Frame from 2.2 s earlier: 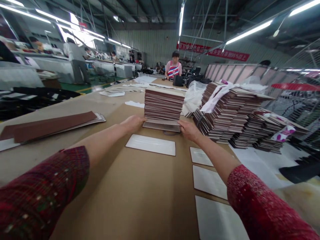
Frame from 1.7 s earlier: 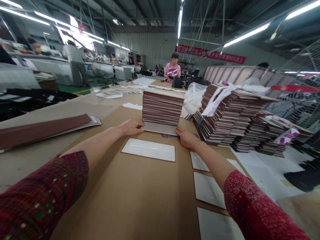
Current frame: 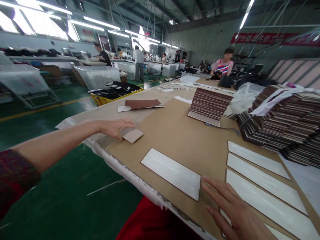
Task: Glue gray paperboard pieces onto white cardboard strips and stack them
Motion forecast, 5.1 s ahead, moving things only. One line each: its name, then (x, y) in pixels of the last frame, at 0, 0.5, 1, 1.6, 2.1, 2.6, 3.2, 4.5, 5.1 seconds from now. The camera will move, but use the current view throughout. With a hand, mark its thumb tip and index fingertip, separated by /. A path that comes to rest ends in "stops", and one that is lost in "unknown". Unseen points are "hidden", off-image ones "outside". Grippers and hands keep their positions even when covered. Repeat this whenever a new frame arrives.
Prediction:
gray paperboard piece: (127, 133) (129, 128) (159, 168) (182, 168) (172, 169) (170, 170) (166, 168) (170, 170) (168, 173)
left hand: (122, 136)/(136, 127) (122, 130)/(134, 122) (166, 186)/(181, 166) (146, 165)/(154, 145) (147, 165)/(154, 146) (147, 164)/(155, 148) (147, 163)/(153, 153) unknown
right hand: (211, 206)/(199, 184) (210, 207)/(197, 184) (186, 197)/(181, 168) (211, 194)/(208, 170) (199, 191)/(195, 170) (197, 192)/(192, 171) (193, 196)/(189, 172) (182, 209)/(184, 183) (182, 218)/(188, 180)

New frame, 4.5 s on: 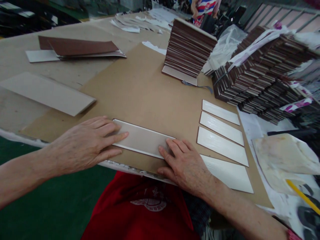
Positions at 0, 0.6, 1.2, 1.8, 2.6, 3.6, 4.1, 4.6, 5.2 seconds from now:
white cardboard strip: (142, 141) (141, 144) (162, 114) (180, 76) stops
gray paperboard piece: (142, 139) (141, 143) (162, 113) (180, 75) stops
white cardboard strip: (225, 173) (225, 173) (225, 173) (225, 173) (225, 173) (225, 173) (220, 178) (174, 161) (153, 152)
right hand: (158, 172)/(159, 149) (158, 181)/(164, 145) (196, 126)/(189, 120) (198, 82)/(193, 80) (196, 90)/(190, 84) (257, 164)/(249, 149) (249, 196)/(248, 182) (204, 184)/(206, 169) (186, 177)/(188, 160)

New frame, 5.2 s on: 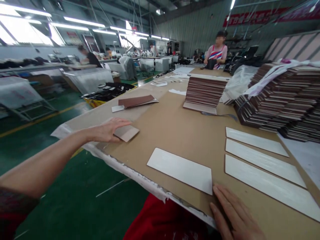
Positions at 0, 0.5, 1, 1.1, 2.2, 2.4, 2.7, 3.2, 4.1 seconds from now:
white cardboard strip: (181, 170) (181, 170) (181, 170) (181, 170) (181, 170) (181, 170) (181, 170) (181, 170) (175, 166)
gray paperboard piece: (122, 131) (123, 132) (126, 126) (137, 131) (186, 163) (181, 167) (179, 168) (178, 168) (174, 167)
left hand: (122, 136)/(132, 125) (117, 134)/(131, 128) (122, 130)/(131, 122) (134, 139)/(144, 126) (153, 167)/(159, 146) (152, 167)/(158, 145) (152, 165)/(158, 146) (153, 164)/(159, 148) (152, 164)/(158, 152)
right hand: (215, 211)/(213, 188) (213, 209)/(209, 190) (219, 210)/(212, 190) (217, 207)/(209, 185) (215, 182)/(207, 164) (210, 183)/(201, 165) (208, 182)/(199, 165) (207, 184)/(198, 168) (204, 188)/(198, 170)

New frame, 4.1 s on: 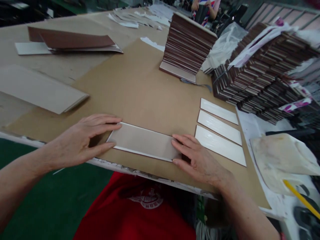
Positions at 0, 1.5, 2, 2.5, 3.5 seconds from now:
white cardboard strip: (144, 143) (147, 144) (147, 149) (153, 149) (178, 74)
gray paperboard piece: (144, 141) (147, 142) (147, 147) (153, 148) (178, 72)
left hand: (114, 141)/(122, 127) (120, 165)/(131, 138) (114, 167)/(131, 142) (97, 132)/(130, 130) (160, 69)/(165, 66)
right hand: (175, 159)/(170, 142) (168, 175)/(171, 150) (166, 191)/(171, 153) (196, 164)/(180, 149) (197, 79)/(194, 80)

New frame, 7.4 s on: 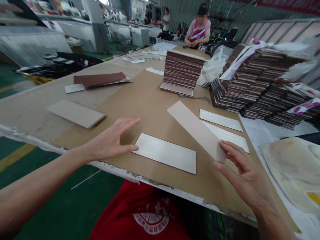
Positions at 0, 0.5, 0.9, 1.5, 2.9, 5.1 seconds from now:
white cardboard strip: (166, 153) (166, 153) (166, 153) (166, 153) (164, 149) (168, 166)
gray paperboard piece: (197, 131) (167, 152) (163, 151) (163, 150) (162, 150) (166, 164)
left hand: (140, 147)/(142, 120) (137, 154)/(143, 131) (137, 151)/(144, 132) (138, 150)/(145, 134) (139, 150)/(143, 138) unknown
right hand: (213, 160)/(216, 144) (195, 168)/(191, 150) (192, 166)/(187, 149) (190, 166)/(186, 149) (189, 171)/(183, 153) (200, 180)/(189, 164)

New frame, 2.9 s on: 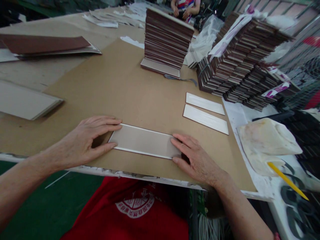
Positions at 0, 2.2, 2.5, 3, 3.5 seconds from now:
white cardboard strip: (144, 142) (147, 163) (164, 58) (162, 64) (163, 65)
gray paperboard piece: (144, 141) (147, 161) (163, 58) (162, 63) (163, 64)
right hand: (175, 158)/(169, 141) (186, 167)/(175, 153) (186, 76)/(181, 70) (182, 74)/(177, 72) (181, 75)/(176, 74)

